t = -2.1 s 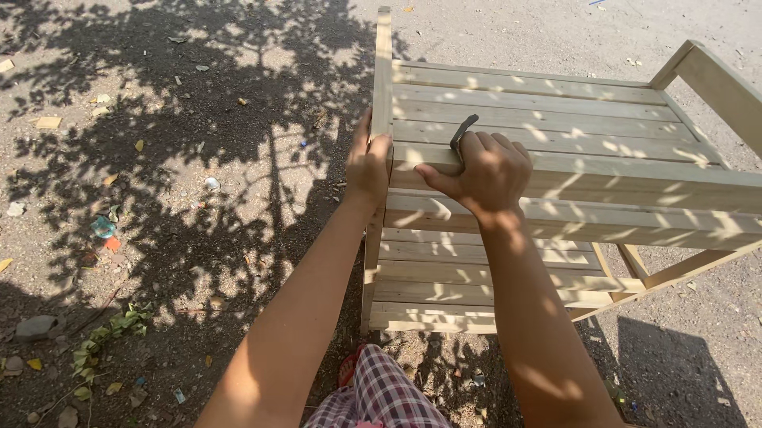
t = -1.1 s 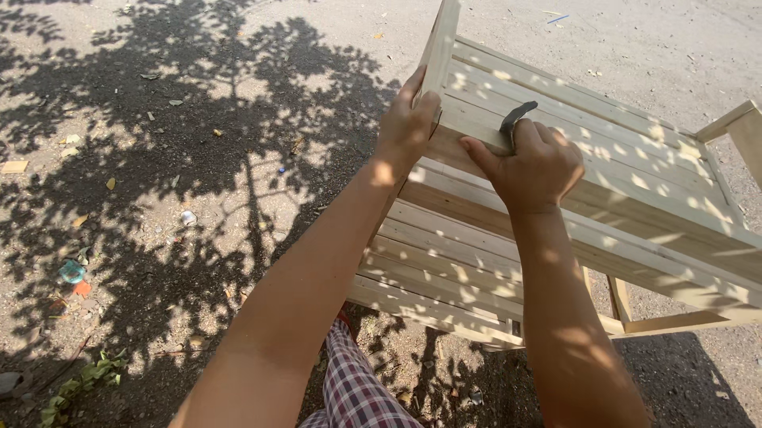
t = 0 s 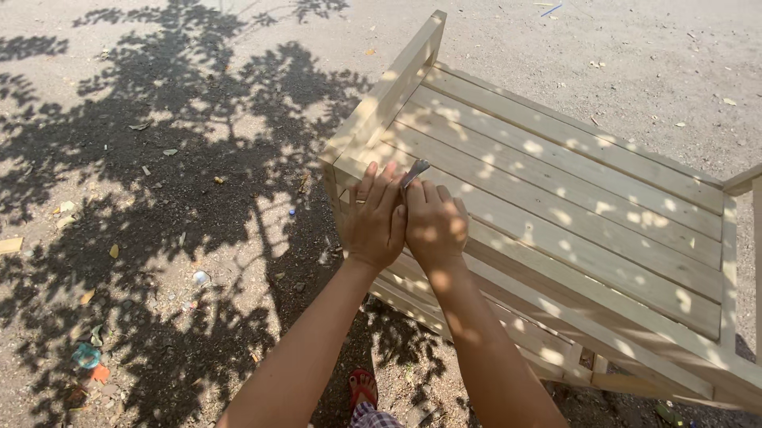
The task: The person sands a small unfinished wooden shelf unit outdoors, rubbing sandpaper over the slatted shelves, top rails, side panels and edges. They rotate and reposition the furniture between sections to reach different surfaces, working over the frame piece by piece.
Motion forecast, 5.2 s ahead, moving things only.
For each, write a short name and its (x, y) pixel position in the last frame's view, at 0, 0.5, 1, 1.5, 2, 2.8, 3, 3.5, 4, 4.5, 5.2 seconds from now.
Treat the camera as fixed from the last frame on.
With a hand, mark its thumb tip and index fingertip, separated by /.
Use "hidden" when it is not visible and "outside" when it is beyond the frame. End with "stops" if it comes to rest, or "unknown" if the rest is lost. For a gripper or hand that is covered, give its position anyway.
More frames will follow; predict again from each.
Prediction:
unfinished wooden slatted shelf unit: (536, 238) (532, 246) (486, 276) stops
folded sandpaper sheet: (417, 174) (609, 277) (546, 308) (448, 268) (551, 324) (601, 252) (626, 301) (649, 303) (641, 307) (420, 160) (430, 210)
left hand: (403, 204)/(404, 174) (405, 202)/(411, 180) (360, 228)/(351, 184) (369, 247)/(360, 223) (432, 268)/(443, 246) (451, 197)/(447, 174) (421, 169)/(424, 152) (405, 155)/(425, 143) (413, 161)/(427, 154) (372, 162)/(342, 140) (402, 145)/(396, 115)
right hand: (410, 197)/(413, 195) (565, 282)/(593, 265) (508, 289)/(521, 282) (427, 265)/(442, 250) (510, 307)/(541, 300) (557, 248)/(604, 256) (584, 261)/(657, 289) (589, 268)/(654, 277) (568, 274)/(647, 273) (381, 183)/(394, 148) (385, 222)/(397, 186)

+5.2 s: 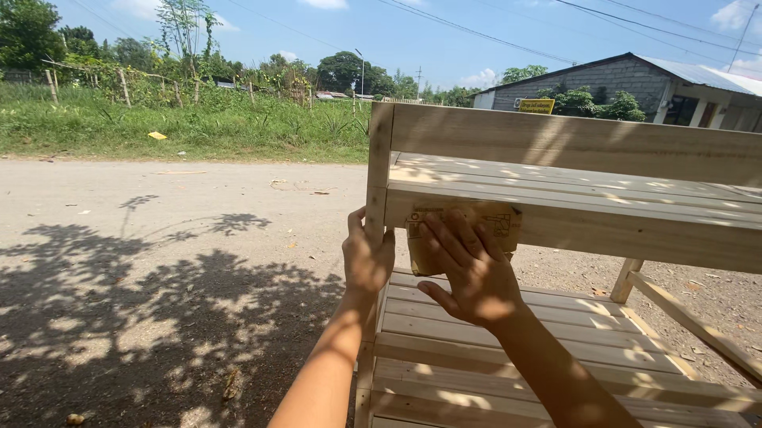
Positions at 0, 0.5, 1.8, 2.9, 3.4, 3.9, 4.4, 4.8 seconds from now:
folded sandpaper sheet: (464, 235) (450, 225) (429, 197) outside outside outside outside outside
left hand: (387, 233)/(374, 209) (389, 227)/(370, 209) (380, 222)/(360, 205) (594, 239)/(620, 220) (630, 233)/(605, 226) (613, 239)/(608, 225) (617, 235)/(614, 228) (604, 239)/(614, 228)
right hand: (413, 283)/(419, 223) (406, 275)/(409, 218) (382, 213)/(391, 173) outside outside outside (735, 269)/outside (751, 261)/outside

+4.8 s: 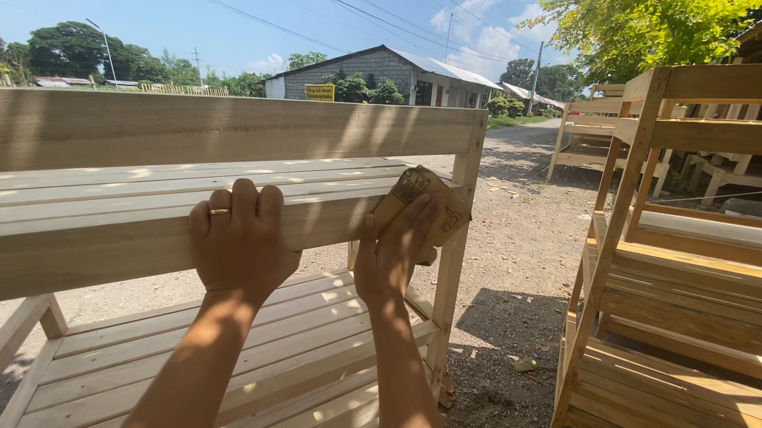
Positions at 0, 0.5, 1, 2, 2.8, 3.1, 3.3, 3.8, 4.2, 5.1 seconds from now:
folded sandpaper sheet: (424, 210) (384, 214) (349, 200) (312, 201) (254, 352) (246, 355) (249, 355) (182, 377) (76, 408) (282, 360)
left hand: (267, 222)/(266, 210) (276, 221)/(274, 207) (273, 229)/(269, 208) (62, 352)/(31, 308) (113, 388)/(103, 394) outside/(251, 423) (272, 405)/(269, 407) (154, 363)/(150, 355) outside outside/(18, 397)
right hand: (376, 213)/(431, 192) (341, 239)/(390, 201) (302, 238)/(349, 190) (262, 221)/(315, 189) (250, 330)/(258, 309) (245, 329)/(253, 316) (255, 322)/(259, 317) (173, 401)/(181, 328) outside/(35, 403) (226, 374)/(256, 346)

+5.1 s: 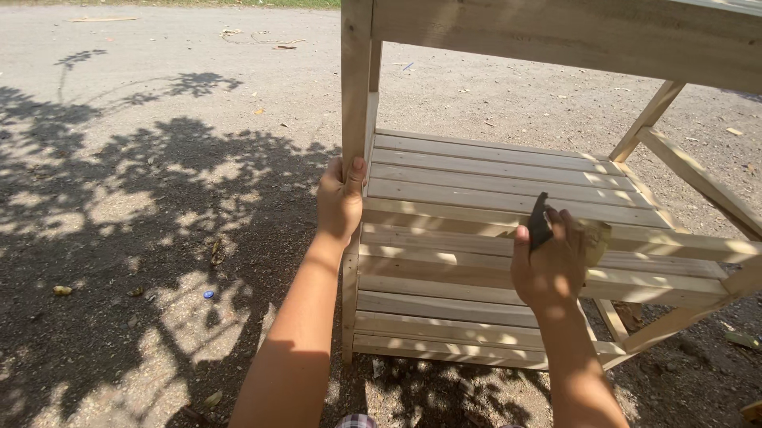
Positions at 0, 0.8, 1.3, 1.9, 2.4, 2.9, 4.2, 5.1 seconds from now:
folded sandpaper sheet: (566, 232) (405, 214) (526, 242) (596, 247) (651, 282) (658, 258) (646, 275) (635, 262)
left hand: (358, 160)/(361, 176) (347, 168)/(350, 177) (364, 174)/(321, 181) (558, 223)/(549, 204) (608, 223)/(593, 227) (604, 233)/(585, 243) (611, 238)/(581, 260) (609, 244)/(589, 256)
right hand: (511, 222)/(533, 208) (359, 226)/(367, 190) (484, 260)/(507, 218) (560, 273)/(579, 230) (625, 293)/(664, 247) (613, 285)/(639, 239) (649, 296)/(689, 254) (659, 295)/(682, 245)

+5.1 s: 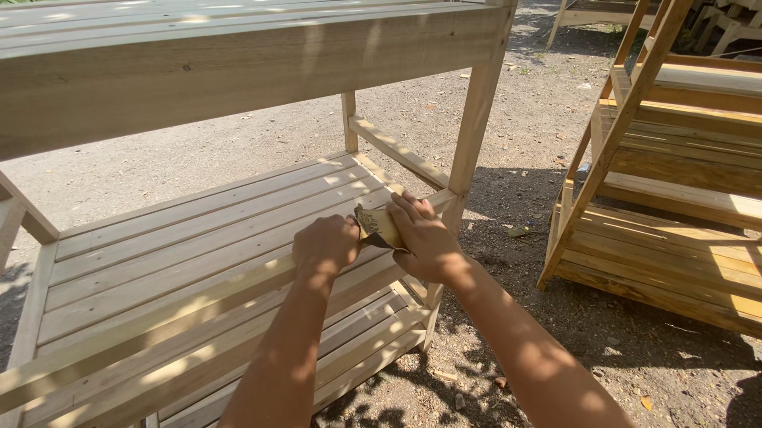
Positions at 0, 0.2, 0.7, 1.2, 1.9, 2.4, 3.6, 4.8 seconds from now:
folded sandpaper sheet: (383, 225) (403, 202) (329, 234) (406, 199) (217, 300) (35, 352) (31, 354) (305, 245)
left hand: (351, 223)/(349, 239) (347, 212)/(345, 234) (165, 258)/(180, 264) (153, 243)/(175, 256) outside outside outside (66, 321)/(39, 317)
right hand: (410, 242)/(405, 195) (405, 225)/(408, 189) (343, 251)/(350, 203) (410, 221)/(415, 179) (225, 348)/(205, 252) (37, 349)/(47, 320) (87, 346)/(80, 329) (297, 254)/(291, 234)

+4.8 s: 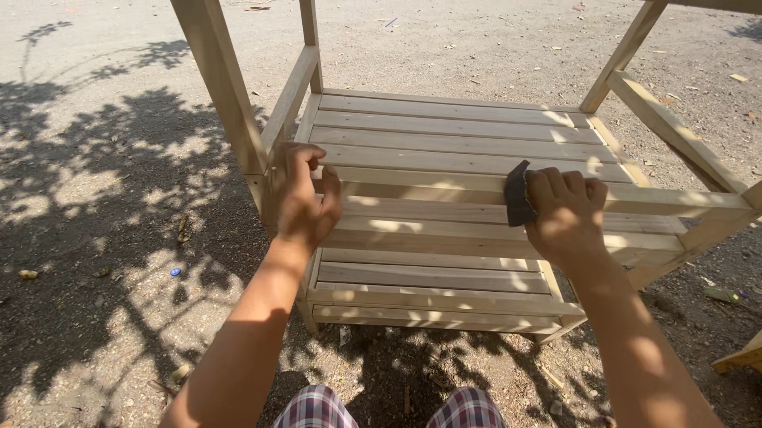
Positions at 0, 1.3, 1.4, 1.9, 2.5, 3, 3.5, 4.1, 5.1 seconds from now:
folded sandpaper sheet: (523, 195) (553, 239) (551, 239) (316, 218) (311, 227) (496, 214) (335, 193) (485, 233) (329, 208)
left hand: (330, 166)/(319, 154) (383, 161)/(391, 158) (371, 179)/(381, 176) (241, 212)/(229, 204) (249, 201)/(272, 192) (257, 208)/(286, 190) (263, 204)/(269, 192) (361, 182)/(349, 184) (251, 206)/(226, 195)
right hand: (509, 200)/(515, 178) (539, 243)/(537, 224) (540, 251)/(533, 230) (325, 235)/(319, 201) (318, 259)/(311, 227) (450, 239)/(479, 200) (306, 209)/(309, 185) (474, 250)/(475, 218) (300, 224)/(310, 195)

